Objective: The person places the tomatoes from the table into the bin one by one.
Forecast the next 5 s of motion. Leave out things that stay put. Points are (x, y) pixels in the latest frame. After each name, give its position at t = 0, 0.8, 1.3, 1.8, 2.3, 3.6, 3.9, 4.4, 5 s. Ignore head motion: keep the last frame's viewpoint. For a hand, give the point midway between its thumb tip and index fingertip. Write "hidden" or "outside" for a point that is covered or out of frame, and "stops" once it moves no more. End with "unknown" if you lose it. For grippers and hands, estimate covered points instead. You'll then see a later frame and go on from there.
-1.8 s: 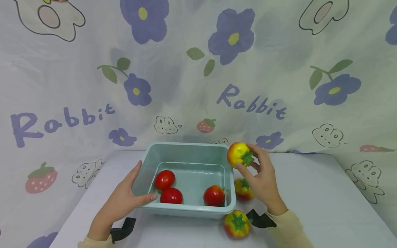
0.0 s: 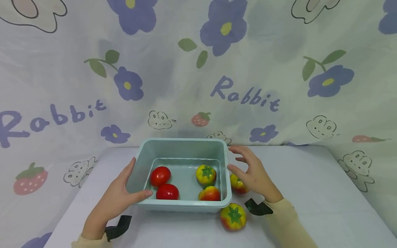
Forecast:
yellow-red tomato with green stem: (239, 183) (239, 183) (240, 181) (240, 181) (240, 176) (245, 154) (243, 152) (236, 155) (222, 163)
right hand: (223, 158) (223, 168) (227, 179) (228, 181) (230, 173) (239, 151) (237, 150) (230, 154) (215, 164)

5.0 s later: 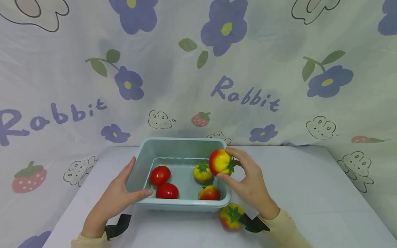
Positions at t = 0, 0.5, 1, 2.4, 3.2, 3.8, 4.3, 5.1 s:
yellow-red tomato with green stem: (221, 163) (208, 174) (202, 184) (187, 190) stops
yellow-red tomato with green stem: (232, 217) (232, 217) (232, 217) (232, 217) (232, 217) (233, 215) (236, 214) (246, 202)
right hand: (215, 164) (201, 176) (196, 183) (234, 181) (227, 207) (222, 216) (225, 216) (237, 203)

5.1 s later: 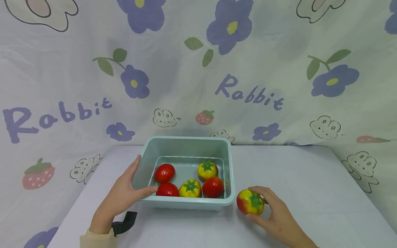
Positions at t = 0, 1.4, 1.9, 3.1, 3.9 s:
yellow-red tomato with green stem: (250, 203) (248, 168) (239, 160) (215, 153) (172, 177)
right hand: (240, 204) (243, 168) (234, 160) (208, 153) (202, 156)

